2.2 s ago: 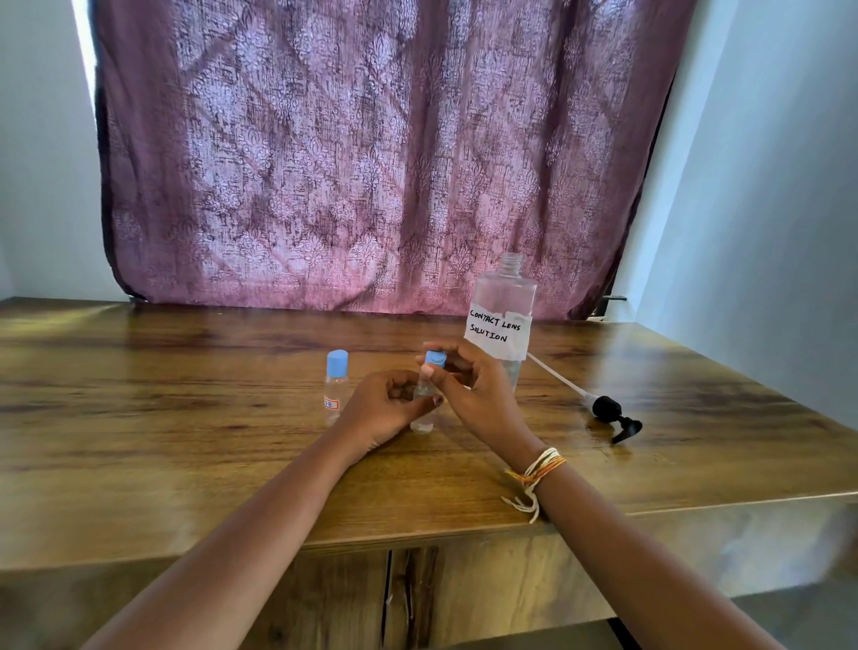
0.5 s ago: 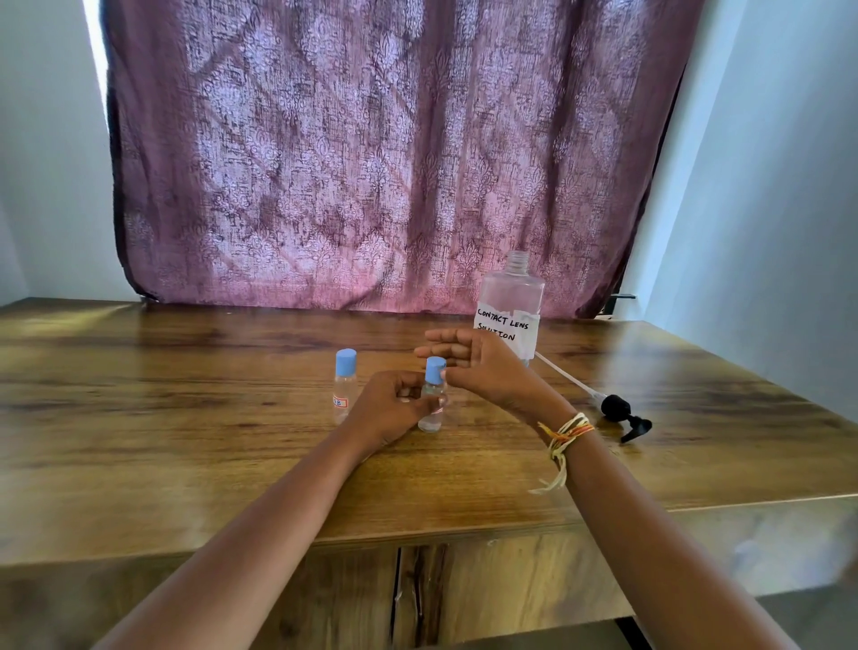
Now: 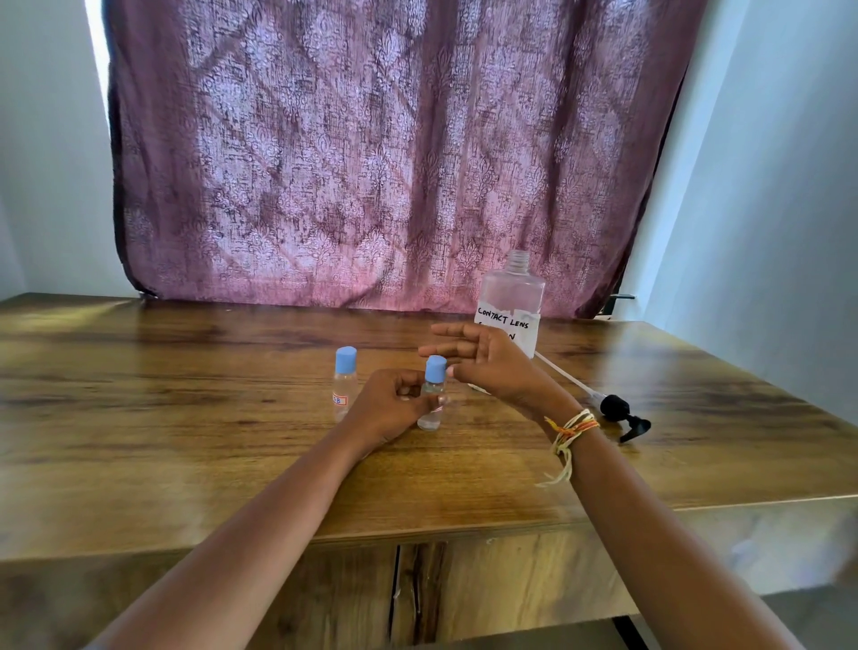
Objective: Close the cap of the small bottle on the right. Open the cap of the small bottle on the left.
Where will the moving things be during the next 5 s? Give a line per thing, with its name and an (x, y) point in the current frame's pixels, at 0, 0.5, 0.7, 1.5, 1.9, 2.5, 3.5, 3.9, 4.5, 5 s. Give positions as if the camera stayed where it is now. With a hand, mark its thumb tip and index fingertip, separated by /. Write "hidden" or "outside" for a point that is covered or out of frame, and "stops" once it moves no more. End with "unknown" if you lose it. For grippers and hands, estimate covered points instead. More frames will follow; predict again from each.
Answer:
small clear bottle: (430, 405) (431, 405) (431, 405) (429, 401) (431, 382) (421, 361) stops
blue bottle cap: (436, 367) (435, 368) (434, 367) (432, 364) (434, 353) (424, 335) stops
left hand: (446, 397)/(449, 384) (445, 397)/(446, 383) (445, 396)/(447, 386) (435, 399)/(441, 379) (428, 397)/(421, 362) (428, 414)/(418, 377) (358, 383)/(361, 380) (364, 391)/(361, 379) stops
right hand: (452, 375)/(435, 335) (445, 380)/(431, 339) (443, 380)/(433, 349) (426, 428)/(434, 375) (418, 392)/(430, 366) (430, 401)/(433, 385) (333, 361)/(342, 349) (337, 365)/(337, 357) (341, 369)/(344, 342) (345, 371)/(350, 334)

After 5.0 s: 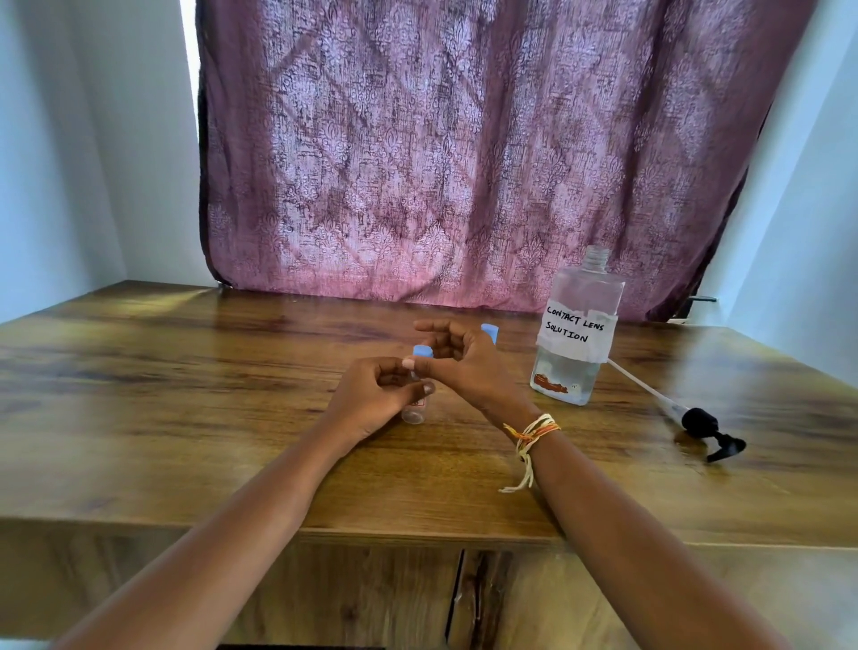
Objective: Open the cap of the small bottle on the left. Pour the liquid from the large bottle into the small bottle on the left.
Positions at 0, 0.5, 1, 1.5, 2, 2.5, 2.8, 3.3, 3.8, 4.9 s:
small clear bottle: (414, 397) (415, 396) (416, 398) (416, 397) (416, 397) (415, 397) (416, 397) (417, 397) (418, 395) (486, 399)
blue bottle cap: (422, 354) (419, 355) (419, 356) (420, 354) (420, 352) (421, 349) (430, 336) (403, 339) (408, 357) (416, 363)
left hand: (433, 386)/(430, 372) (432, 388)/(427, 373) (433, 389)/(428, 374) (434, 391)/(428, 375) (433, 393)/(428, 376) (433, 393)/(424, 378) (433, 393)/(422, 378) (434, 395)/(422, 383) (426, 392)/(430, 380) (497, 397)/(488, 371)
right hand: (410, 366)/(416, 329) (417, 370)/(416, 324) (419, 370)/(411, 331) (411, 372)/(413, 333) (412, 370)/(413, 339) (413, 363)/(420, 331) (426, 344)/(435, 330) (406, 346)/(401, 333) (410, 359)/(406, 335) (575, 296)/(629, 270)

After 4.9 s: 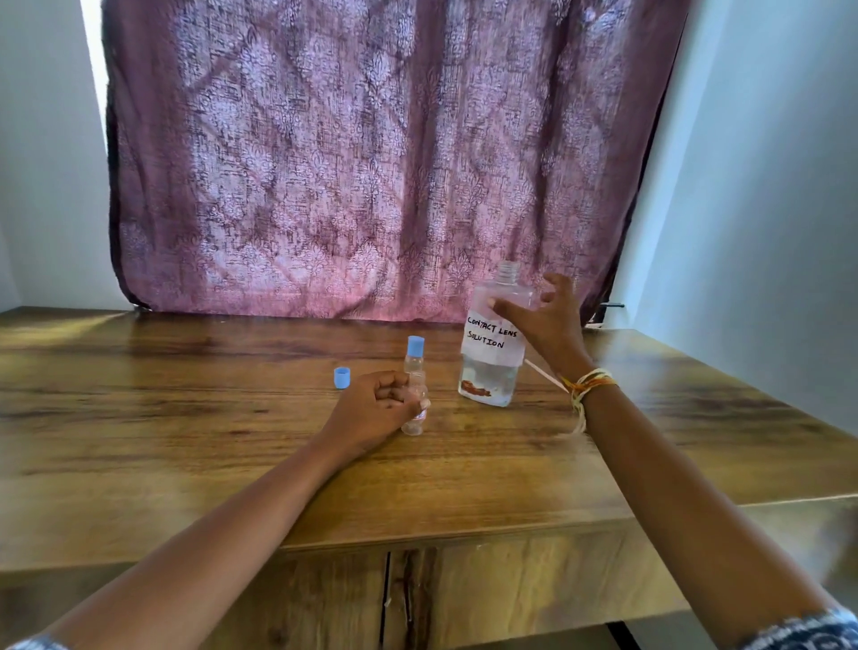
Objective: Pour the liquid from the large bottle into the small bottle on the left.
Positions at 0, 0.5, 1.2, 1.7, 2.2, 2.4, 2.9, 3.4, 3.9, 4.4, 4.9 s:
large labelled solution bottle: (493, 335) (490, 340) (477, 358) (483, 355) (482, 353) (483, 352) stops
right hand: (489, 306)/(536, 281) (469, 315)/(492, 296) (444, 376)/(456, 330) (444, 371)/(454, 332) (440, 370)/(448, 333) (441, 368)/(447, 332) (444, 363)/(449, 330) stops

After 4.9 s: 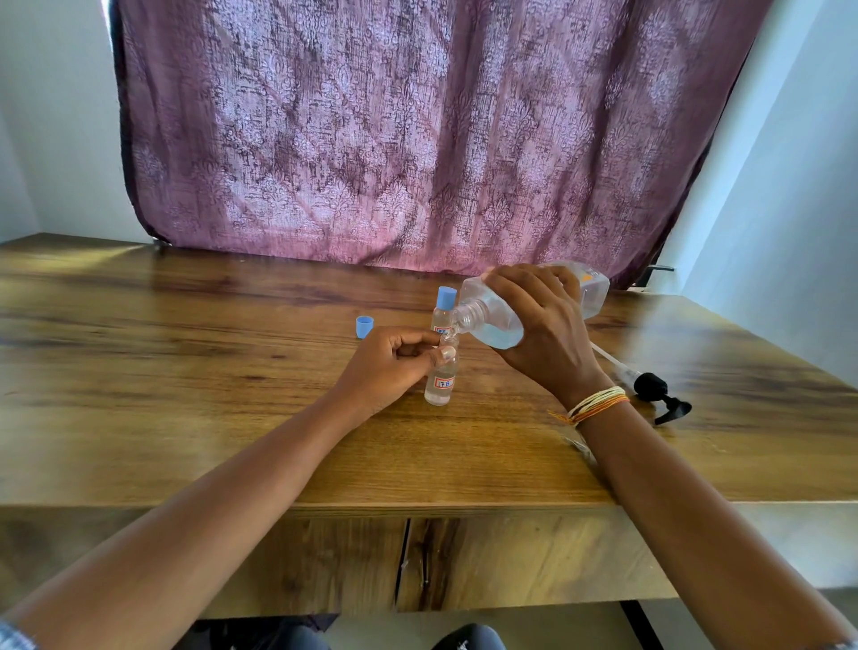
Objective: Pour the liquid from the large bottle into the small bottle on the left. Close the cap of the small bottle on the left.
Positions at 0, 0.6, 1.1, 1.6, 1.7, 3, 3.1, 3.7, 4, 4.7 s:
small clear bottle: (441, 375) (442, 375) (440, 376) (441, 374) (440, 375) (377, 366) (371, 367) stops
blue bottle cap: (363, 326) (363, 326) (363, 326) (363, 326) (363, 326) (363, 326) (363, 326) (386, 328) (402, 298) (365, 321)
large labelled solution bottle: (527, 303) (526, 304) (522, 309) (519, 292) (518, 290) (507, 286) stops
left hand: (450, 351)/(460, 340) (450, 351)/(459, 341) (449, 353)/(457, 340) (446, 352)/(454, 339) (445, 352)/(452, 338) (380, 345)/(394, 330) (372, 343)/(387, 330) stops
right hand: (478, 317)/(487, 280) (477, 319)/(487, 280) (472, 328)/(486, 283) (486, 278)/(528, 238) (492, 266)/(531, 235) (415, 318)/(402, 307) (402, 325)/(383, 305) (392, 334)/(375, 321) (402, 301)/(399, 294) (364, 333)/(367, 310)

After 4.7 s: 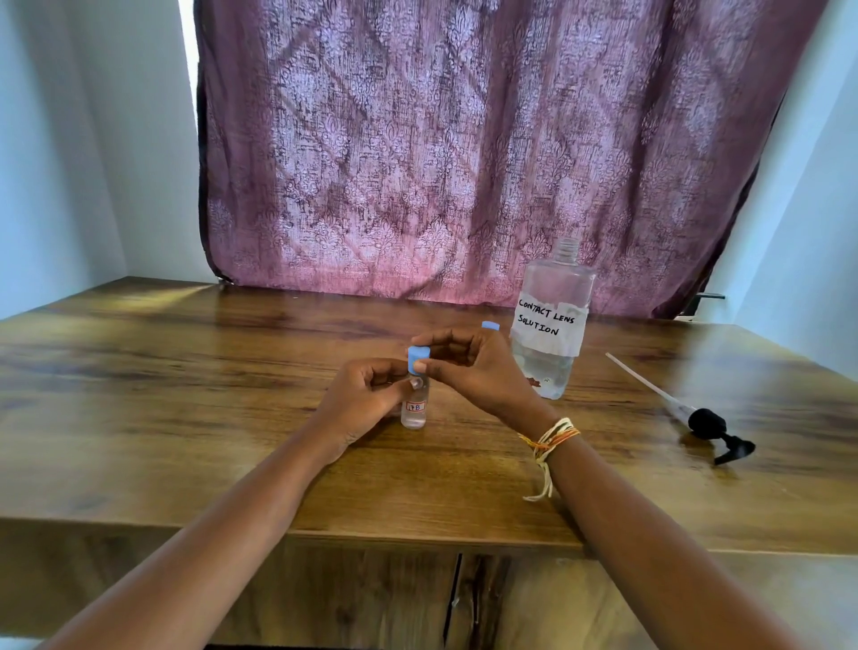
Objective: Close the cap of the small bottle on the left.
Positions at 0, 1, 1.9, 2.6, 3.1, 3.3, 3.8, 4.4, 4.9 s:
small clear bottle: (414, 401) (415, 400) (416, 401) (413, 399) (413, 399) (412, 400) (412, 398) (415, 396) (446, 372)
blue bottle cap: (418, 358) (419, 361) (418, 360) (415, 358) (415, 359) (414, 358) (417, 360) (418, 360) (449, 341)
left hand: (423, 380)/(431, 368) (424, 380)/(433, 367) (422, 380)/(432, 367) (421, 379)/(425, 362) (420, 382)/(424, 363) (420, 381)/(425, 363) (420, 381)/(428, 367) (425, 419)/(422, 383) (451, 393)/(446, 366)
right hand: (414, 368)/(416, 346) (419, 365)/(415, 350) (415, 364)/(410, 346) (425, 366)/(408, 338) (425, 369)/(411, 342) (417, 367)/(410, 342) (415, 367)/(412, 343) (484, 414)/(476, 393) (534, 379)/(581, 355)

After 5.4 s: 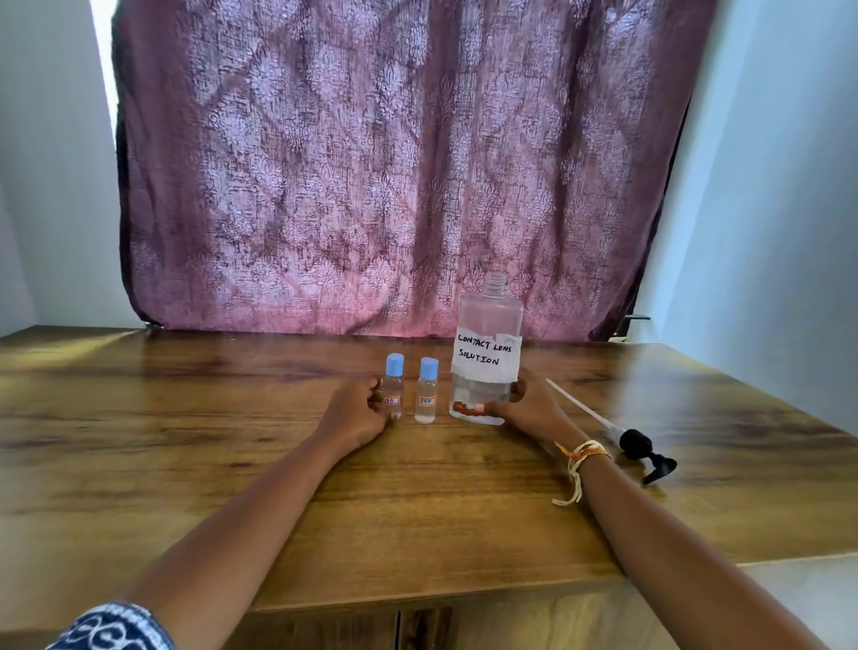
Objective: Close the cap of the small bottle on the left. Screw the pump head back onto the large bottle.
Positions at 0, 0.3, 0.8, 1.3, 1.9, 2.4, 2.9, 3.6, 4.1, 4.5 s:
large labelled solution bottle: (487, 351) (488, 351) (488, 353) (489, 354) (489, 353) (488, 353) (493, 361) (498, 371) stops
black pump head with tube: (631, 441) (631, 441) (584, 406) (598, 407) (578, 325) (585, 249) (578, 156) (579, 63) (528, 207) (518, 264)
left hand: (399, 415)/(390, 383) (408, 384)/(384, 331) (510, 304)/(470, 269) (518, 300)/(492, 290) (517, 301)/(489, 290) (518, 304)/(491, 292) (519, 306)/(506, 304) (525, 314)/(510, 310) (523, 315)/(505, 314) (529, 312)/(512, 310)
right hand: (473, 412)/(491, 376) (486, 417)/(503, 376) (584, 420)/(596, 398) (585, 390)/(582, 375) (568, 341)/(559, 326) (555, 271)/(565, 287) (553, 209)/(572, 187) (555, 134)/(588, 56) (517, 228)/(535, 192) (506, 279)/(527, 253)

